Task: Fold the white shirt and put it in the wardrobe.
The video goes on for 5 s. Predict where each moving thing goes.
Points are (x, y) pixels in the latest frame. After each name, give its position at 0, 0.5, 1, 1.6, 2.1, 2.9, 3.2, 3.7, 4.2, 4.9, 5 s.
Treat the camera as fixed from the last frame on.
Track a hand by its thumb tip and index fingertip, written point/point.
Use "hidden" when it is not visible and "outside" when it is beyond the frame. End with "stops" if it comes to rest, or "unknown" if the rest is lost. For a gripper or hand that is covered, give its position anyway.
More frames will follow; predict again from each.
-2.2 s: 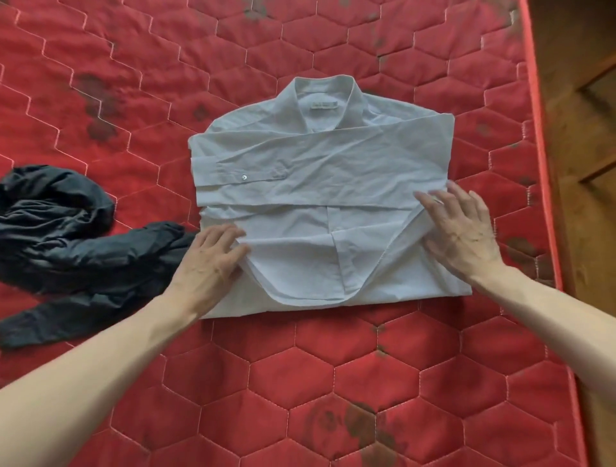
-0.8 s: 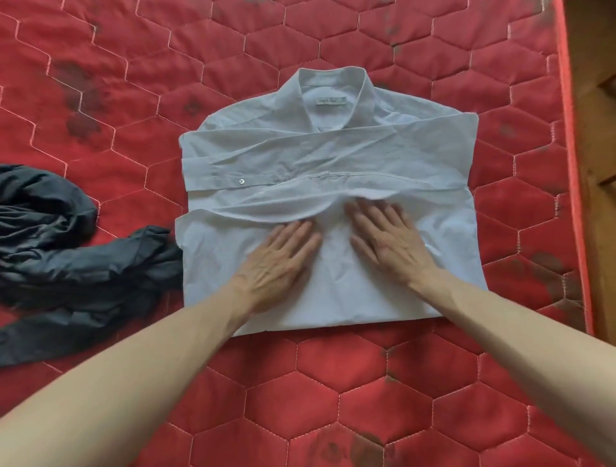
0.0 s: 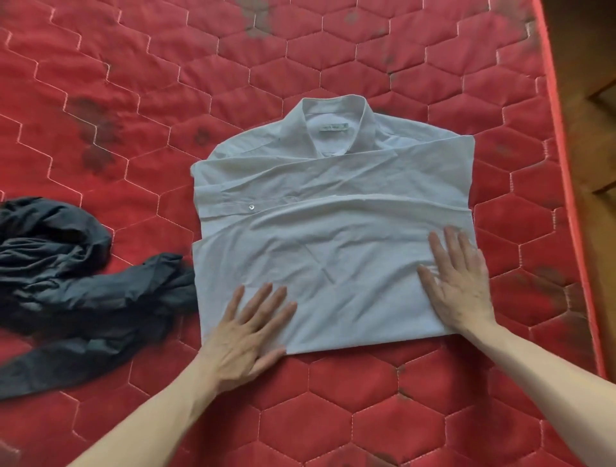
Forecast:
white shirt: (335, 234) (335, 234) (341, 253) (360, 295) (361, 264) (349, 213) stops
left hand: (282, 344)/(289, 300) (228, 349)/(261, 303) (195, 379)/(227, 336) (215, 392)/(209, 405) (194, 266)/(201, 269) (203, 158)/(206, 182) (205, 180)/(198, 172) (303, 246)/(294, 211) (296, 224)/(273, 189) (276, 190)/(262, 161) (264, 196)/(250, 166)
right hand: (421, 269)/(431, 236) (452, 334)/(438, 295) (527, 349)/(483, 314) (567, 410)/(538, 384) (551, 248)/(537, 250) (485, 147)/(487, 160) (474, 150)/(482, 141) (415, 217)/(423, 189) (439, 204)/(455, 171) (433, 172)/(452, 148) (453, 168)/(480, 149)

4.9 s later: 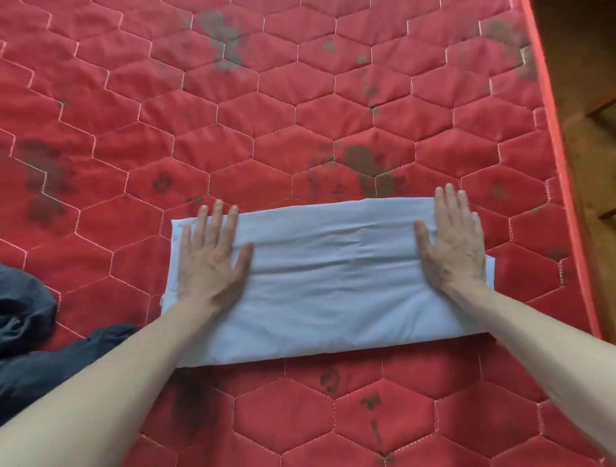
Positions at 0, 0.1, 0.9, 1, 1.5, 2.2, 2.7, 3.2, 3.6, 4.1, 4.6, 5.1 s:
white shirt: (327, 279) (327, 279) (326, 280) (324, 281) (258, 290) (232, 288) (233, 288) (234, 286) (234, 286) (234, 286) (237, 286) (244, 325)
left hand: (246, 244)/(231, 209) (231, 251)/(217, 215) (363, 325)/(361, 278) (362, 322)/(357, 273) (254, 296)/(256, 277) (179, 284)/(187, 287) (153, 288)/(149, 291) (225, 297)/(205, 256) (205, 297)/(187, 255) (230, 272)/(219, 230) (187, 282)/(150, 273) (198, 307)/(204, 313)
right hand: (423, 220)/(444, 191) (445, 215)/(475, 193) (454, 294)/(460, 290) (460, 288)/(459, 278) (316, 280)/(316, 249) (161, 337)/(172, 301) (257, 286)/(281, 244) (253, 264)/(266, 222) (256, 252)/(275, 211) (242, 263)/(245, 226) (289, 266)/(311, 237) (282, 300)/(290, 292)

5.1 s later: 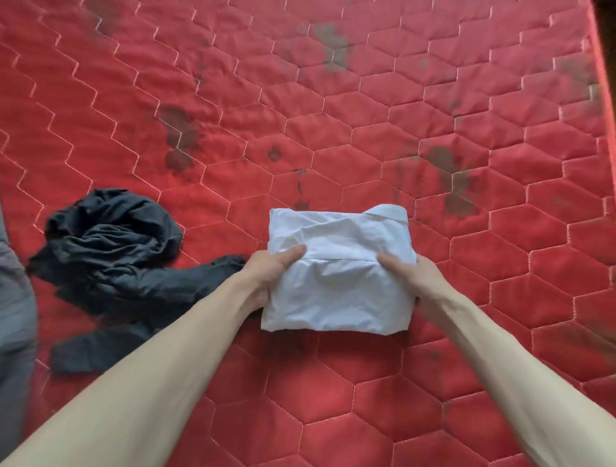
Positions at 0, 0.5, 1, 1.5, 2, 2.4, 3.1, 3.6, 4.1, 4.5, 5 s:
white shirt: (339, 272) (416, 354) hidden hidden hidden hidden hidden hidden hidden hidden hidden
left hand: (309, 249)/(304, 259) (312, 305)/(328, 313) unknown
right hand: (375, 255)/(377, 254) (530, 322)/(517, 306) unknown

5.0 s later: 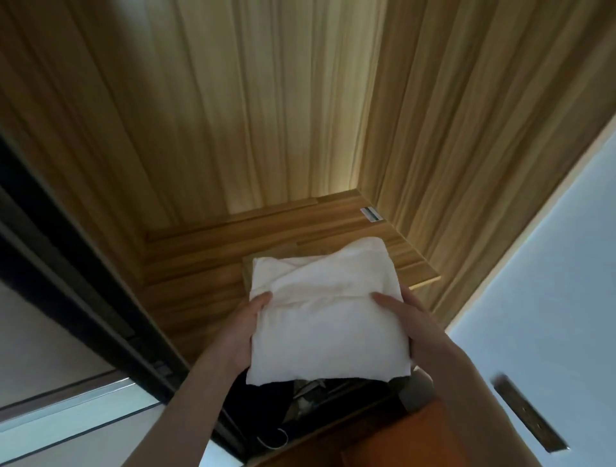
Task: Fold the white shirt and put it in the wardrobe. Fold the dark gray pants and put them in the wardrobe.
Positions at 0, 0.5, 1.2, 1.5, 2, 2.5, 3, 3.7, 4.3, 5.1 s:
white shirt: (327, 316) (304, 280) (295, 285) (293, 284) (293, 284) (293, 284) (293, 284) hidden hidden hidden
left hand: (276, 293)/(281, 296) (251, 269)/(252, 271) (246, 274)/(238, 275) (280, 285)/(265, 271) (284, 278)/(273, 262) (324, 293)/(321, 278) (459, 416)/(466, 383) unknown
right hand: (371, 294)/(373, 273) (332, 251)/(336, 235) (330, 262)/(336, 252) (312, 279)/(313, 259) (328, 276)/(334, 260) (391, 319)/(413, 295) outside unknown

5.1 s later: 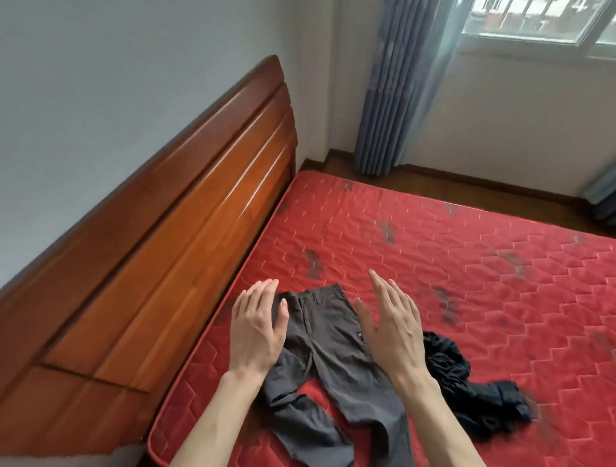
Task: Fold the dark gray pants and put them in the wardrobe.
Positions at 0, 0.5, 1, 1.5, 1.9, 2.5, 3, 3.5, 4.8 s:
dark gray pants: (332, 361) (332, 361) (332, 361) (312, 344) (316, 334) (396, 298) (508, 206) (583, 181) (478, 253)
left hand: (281, 300)/(275, 284) (275, 289)/(271, 281) (274, 305)/(272, 295) (267, 309)/(263, 298) (269, 305)/(274, 298) (326, 254)/(322, 246) (430, 83)/(419, 97) (540, 75)/(552, 80) (511, 127)/(489, 133)
right hand: (360, 300)/(376, 270) (332, 290)/(343, 273) (327, 296)/(337, 283) (330, 302)/(336, 296) (340, 289)/(339, 293) (460, 253)/(461, 256) outside outside (583, 171)/(575, 161)

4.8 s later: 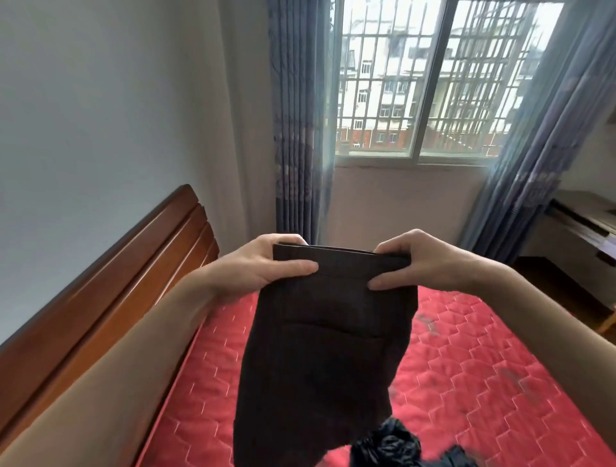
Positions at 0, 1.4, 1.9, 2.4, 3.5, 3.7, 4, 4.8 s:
dark gray pants: (325, 351) (302, 275) (306, 389) (312, 466) outside outside outside outside
left hand: (317, 267)/(314, 267) (273, 265)/(284, 257) (272, 451)/(286, 445) outside outside outside outside outside
right hand: (369, 283)/(366, 275) (330, 267)/(325, 265) (336, 462)/(330, 450) outside outside outside outside outside

